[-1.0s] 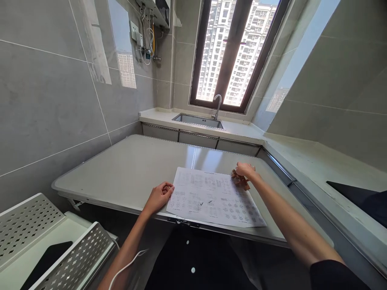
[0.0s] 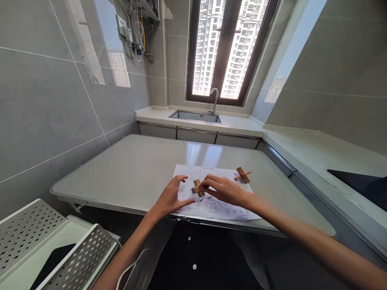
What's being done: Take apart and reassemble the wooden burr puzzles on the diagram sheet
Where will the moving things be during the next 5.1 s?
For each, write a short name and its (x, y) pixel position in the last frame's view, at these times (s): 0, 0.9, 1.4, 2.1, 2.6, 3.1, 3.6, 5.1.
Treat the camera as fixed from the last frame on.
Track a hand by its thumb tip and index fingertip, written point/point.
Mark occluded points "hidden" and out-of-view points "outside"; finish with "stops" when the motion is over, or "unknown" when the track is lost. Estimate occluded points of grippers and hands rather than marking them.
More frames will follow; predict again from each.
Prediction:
light wooden block burr puzzle: (198, 188) (211, 173) (208, 170) (203, 165) (205, 165) (205, 166) (206, 165) (207, 169)
left hand: (194, 201)/(189, 180) (214, 186)/(216, 167) (210, 180)/(212, 169) (207, 174)/(205, 163) (208, 172)/(205, 163) (209, 174)/(207, 164) (208, 172)/(205, 164) (207, 182)/(205, 169)
right hand: (205, 190)/(202, 190) (212, 180)/(208, 184) (208, 176)/(208, 181) (204, 170)/(206, 171) (203, 173)/(205, 170) (207, 172)/(205, 172) (209, 170)/(207, 171) (213, 168)/(212, 170)

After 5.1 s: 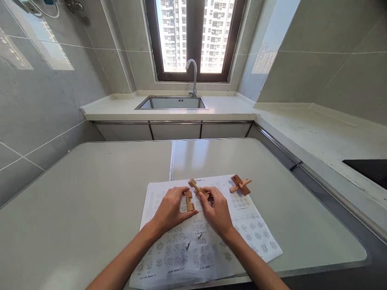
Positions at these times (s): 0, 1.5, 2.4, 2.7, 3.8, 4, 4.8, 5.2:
light wooden block burr puzzle: (192, 197) (191, 202) (169, 190) (162, 188) (155, 193) (155, 193) (150, 191) (150, 192)
left hand: (195, 212)/(190, 192) (195, 210)/(197, 194) (174, 190)/(174, 184) (165, 189)/(167, 184) (187, 204)/(192, 197) (184, 199)/(184, 185) (180, 194)/(174, 181) (182, 196)/(178, 183)
right hand: (202, 193)/(200, 193) (201, 204)/(206, 208) (198, 202)/(200, 210) stops

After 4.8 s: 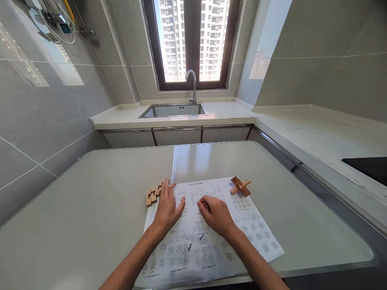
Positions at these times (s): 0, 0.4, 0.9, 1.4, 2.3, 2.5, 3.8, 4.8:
brown wooden cross puzzle: (241, 187) (241, 187) (241, 187) (243, 186) (243, 184) (242, 183) (195, 207) (195, 203)
left hand: (182, 197)/(177, 185) (184, 199)/(180, 186) (184, 199)/(181, 188) (184, 199)/(181, 188) (184, 199)/(182, 190) (184, 199)/(183, 190) (202, 222)/(201, 193) (201, 217)/(196, 190)
right hand: (200, 203)/(203, 211) (200, 202)/(202, 209) (214, 189)/(224, 182) (222, 186)/(232, 181) (230, 187)/(238, 183) (230, 187)/(237, 183) (203, 200)/(211, 216) (203, 195)/(201, 202)

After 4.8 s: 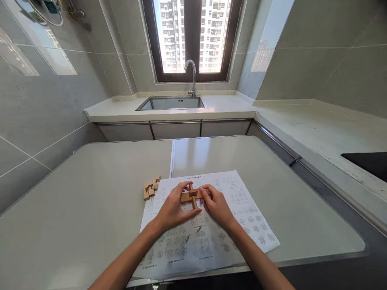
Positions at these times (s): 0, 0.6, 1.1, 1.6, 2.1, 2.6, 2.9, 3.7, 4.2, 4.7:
brown wooden cross puzzle: (192, 197) (192, 199) (193, 198) (190, 194) (187, 186) (190, 193) (190, 194) (193, 194) stops
flat notched wooden slat: hidden hidden hidden (202, 184) (202, 183) (198, 190) (198, 190) hidden hidden hidden
left hand: (198, 210)/(193, 184) (200, 215)/(194, 187) (201, 216)/(194, 186) (198, 207)/(186, 181) (192, 192)/(183, 179) (189, 190)/(187, 182) (189, 190)/(187, 182) (191, 197)/(192, 184) (188, 196)/(191, 185) (192, 201)/(192, 185)
right hand: (200, 188)/(198, 195) (198, 191)/(199, 195) (201, 188)/(200, 193) (213, 179)/(211, 185) (211, 183)/(209, 185) (204, 189)/(203, 191) (205, 190)/(202, 191) (194, 205)/(187, 192) (195, 202)/(189, 190) (198, 199)/(190, 192)

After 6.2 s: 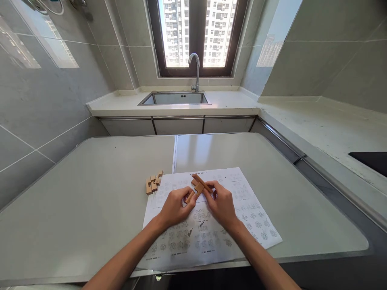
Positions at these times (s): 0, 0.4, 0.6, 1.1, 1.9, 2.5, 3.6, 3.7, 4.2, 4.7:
brown wooden cross puzzle: (198, 186) (199, 186) (199, 186) (199, 186) (199, 186) (199, 186) (190, 185) stops
left hand: (194, 198)/(188, 204) (194, 198)/(188, 204) (194, 199)/(187, 204) (194, 198)/(187, 204) (195, 199)/(186, 204) (194, 198)/(187, 204) (190, 189)/(182, 199) stops
right hand: (204, 189)/(204, 188) (206, 189)/(204, 188) (206, 188)/(204, 187) (207, 188)/(204, 187) (207, 188)/(204, 187) (207, 188)/(205, 187) (219, 178)/(217, 182) (219, 179)/(217, 183) (216, 181)/(215, 186) (214, 181)/(213, 185)

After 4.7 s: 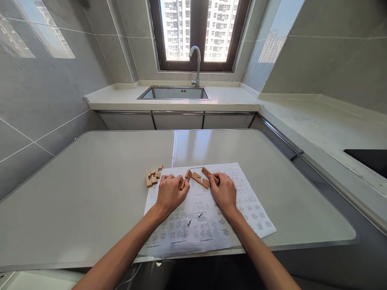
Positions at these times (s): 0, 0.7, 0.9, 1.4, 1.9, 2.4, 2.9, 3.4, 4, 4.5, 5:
brown wooden cross puzzle: (187, 178) (188, 180) (187, 179) (187, 179) (187, 180) (187, 181) (187, 183) (187, 183) (187, 185) (190, 190) (191, 193)
flat notched wooden slat: (201, 180) (201, 180) (201, 180) (201, 180) (201, 180) (201, 180) (201, 180) (199, 184) (197, 186) (197, 187) (197, 189)
flat slotted wooden slat: (209, 175) (207, 176) (207, 177) (206, 176) (206, 177) (206, 177) (204, 177) (204, 178) (202, 180) (200, 184) hidden
left hand: (186, 182)/(180, 191) (186, 182)/(182, 191) (186, 182)/(182, 189) (185, 182)/(183, 188) (185, 182)/(183, 187) (185, 183)/(183, 186) (185, 183)/(185, 184) (188, 183)/(186, 183) (191, 184)/(188, 182) (196, 190)/(195, 185) (201, 198)/(198, 184)
right hand: (212, 175)/(212, 179) (210, 177)/(209, 177) (211, 177)/(209, 177) (211, 177)/(209, 178) (211, 178)/(209, 178) (210, 178)/(209, 178) (209, 178)/(208, 179) (208, 178)/(206, 180) (206, 180)/(204, 181) (202, 181)/(198, 182) (200, 184)/(194, 182)

